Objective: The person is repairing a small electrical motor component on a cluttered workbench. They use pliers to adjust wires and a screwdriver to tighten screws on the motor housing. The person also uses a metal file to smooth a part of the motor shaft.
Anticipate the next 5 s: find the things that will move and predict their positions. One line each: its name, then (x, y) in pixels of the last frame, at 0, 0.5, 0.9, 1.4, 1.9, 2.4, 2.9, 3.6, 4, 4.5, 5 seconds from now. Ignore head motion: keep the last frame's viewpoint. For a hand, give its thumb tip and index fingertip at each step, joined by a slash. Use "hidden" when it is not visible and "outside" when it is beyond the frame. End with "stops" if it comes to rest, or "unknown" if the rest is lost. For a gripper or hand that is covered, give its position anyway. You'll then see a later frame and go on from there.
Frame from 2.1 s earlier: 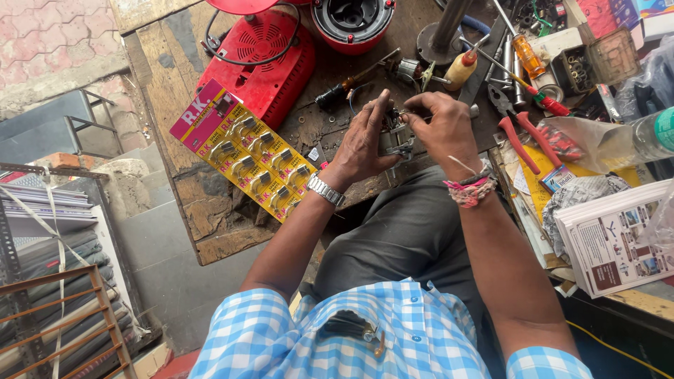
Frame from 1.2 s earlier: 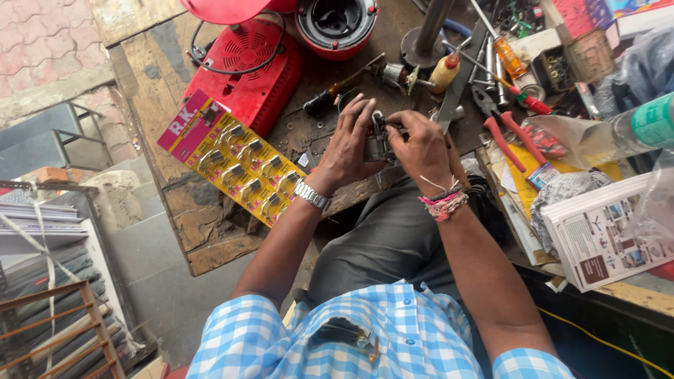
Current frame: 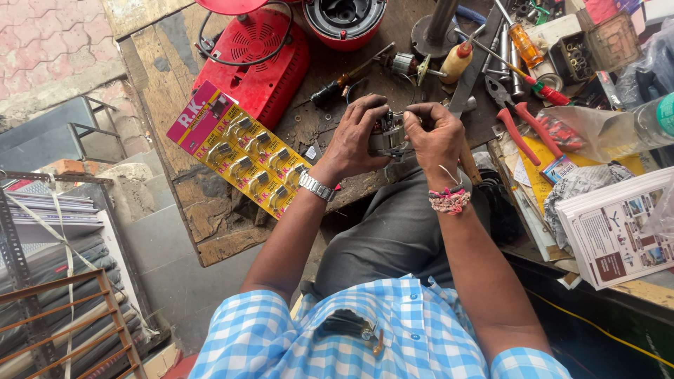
small metal electric motor: (389, 138) (382, 138) (384, 137) (397, 132) (397, 129) (395, 129) (390, 128) (384, 138) (378, 143) stops
red-handled pliers: (514, 117) (514, 117) (514, 117) (514, 117) (514, 117) (514, 117) (508, 116) (450, 181) (413, 179) (411, 175) (416, 172)
small carbon brush with spring: hidden hidden hidden (420, 109) (417, 117) (415, 124) (413, 130) stops
left hand: (386, 160)/(387, 107) (388, 158)/(387, 107) (390, 155)/(388, 103) (405, 144)/(398, 92) (399, 143)/(394, 95) (396, 145)/(393, 95) (397, 146)/(391, 96) (387, 154)/(384, 106) (385, 160)/(381, 111) stops
right hand: (405, 113)/(407, 111) (394, 117)/(400, 115) (398, 118)/(402, 113) (430, 106)/(434, 100) (421, 125)/(417, 119) (463, 130)/(471, 98) (506, 150)/(524, 136) (472, 193)/(447, 204) (443, 190)/(413, 202) (440, 184)/(413, 199) (437, 180)/(420, 200)

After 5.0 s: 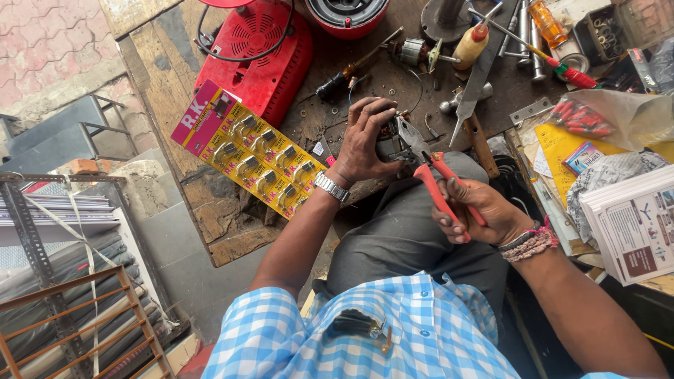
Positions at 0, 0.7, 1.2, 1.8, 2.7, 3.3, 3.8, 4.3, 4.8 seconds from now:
red-handled pliers: (434, 173) (441, 176) (501, 145) (426, 175) (423, 171) (516, 129) (534, 112) stops
right hand: (457, 179)/(440, 200) (471, 186)/(446, 204) (496, 165)/(490, 164) (449, 192)/(421, 195) (439, 179)/(421, 194) (507, 160)/(515, 156) (452, 124)/(459, 119) (427, 127)/(432, 123) (433, 109)/(435, 108)

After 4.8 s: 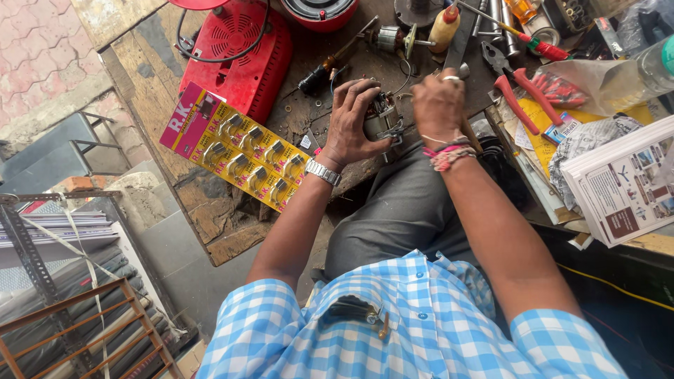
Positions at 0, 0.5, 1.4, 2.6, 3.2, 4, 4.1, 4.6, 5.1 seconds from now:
small carbon brush with spring: hidden hidden (399, 88) (391, 90) (384, 94) (385, 102) (383, 102) (379, 105) hidden
left hand: (387, 137)/(378, 90) (389, 136)/(379, 89) (392, 135)/(380, 84) (393, 138)/(379, 86) (393, 139)/(380, 87) (391, 146)/(379, 95) (389, 129)/(377, 93) (377, 111)/(375, 101) (378, 110)/(375, 102)
right hand: (415, 91)/(416, 90) (412, 96)/(415, 98) (396, 88)/(403, 79) (390, 98)/(401, 77) (386, 95)/(390, 88) (390, 109)/(388, 102) (390, 109)/(389, 105) (388, 107)/(385, 103) (384, 105)/(381, 102)

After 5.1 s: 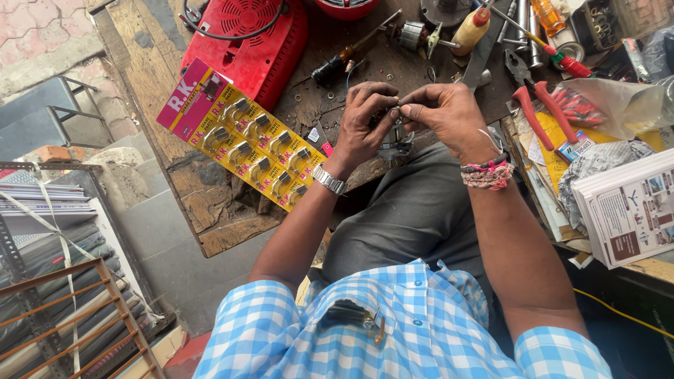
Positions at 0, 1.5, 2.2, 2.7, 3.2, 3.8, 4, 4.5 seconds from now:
left hand: (398, 112)/(396, 104) (386, 120)/(382, 92) (395, 121)/(396, 107) (395, 119)/(395, 108) (393, 120)/(396, 109) (394, 127)/(373, 82) (382, 129)/(349, 85) (375, 123)/(373, 113)
right hand: (405, 108)/(402, 105) (395, 114)/(395, 106) (398, 113)/(402, 107) (407, 110)/(401, 105) (398, 110)/(398, 106) (392, 115)/(391, 105) (391, 119)/(390, 108) (397, 111)/(393, 103)

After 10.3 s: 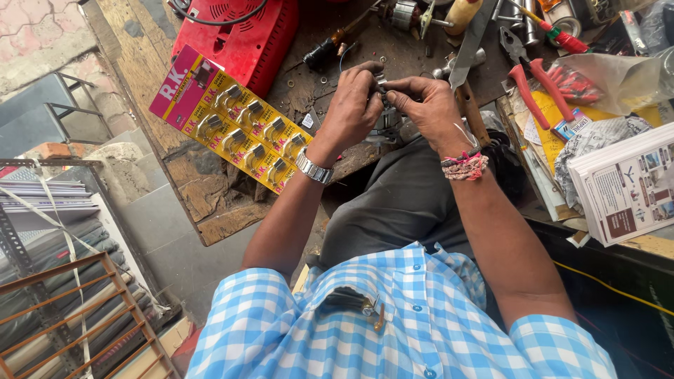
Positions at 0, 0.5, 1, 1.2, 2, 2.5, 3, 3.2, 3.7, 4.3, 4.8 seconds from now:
long screwdriver with red and green handle: (540, 22) (538, 20) (520, 88) (510, 126) (485, 138) (485, 132) (488, 129) (490, 126) (489, 119) (486, 126) (486, 124)
right hand: (388, 95)/(383, 84) (509, 17)/outside outside (474, 108)/(457, 95) (444, 126)/(427, 106) (441, 123)/(426, 102) (438, 120)/(432, 111) (437, 121)/(434, 115) (427, 121)/(428, 113) stops

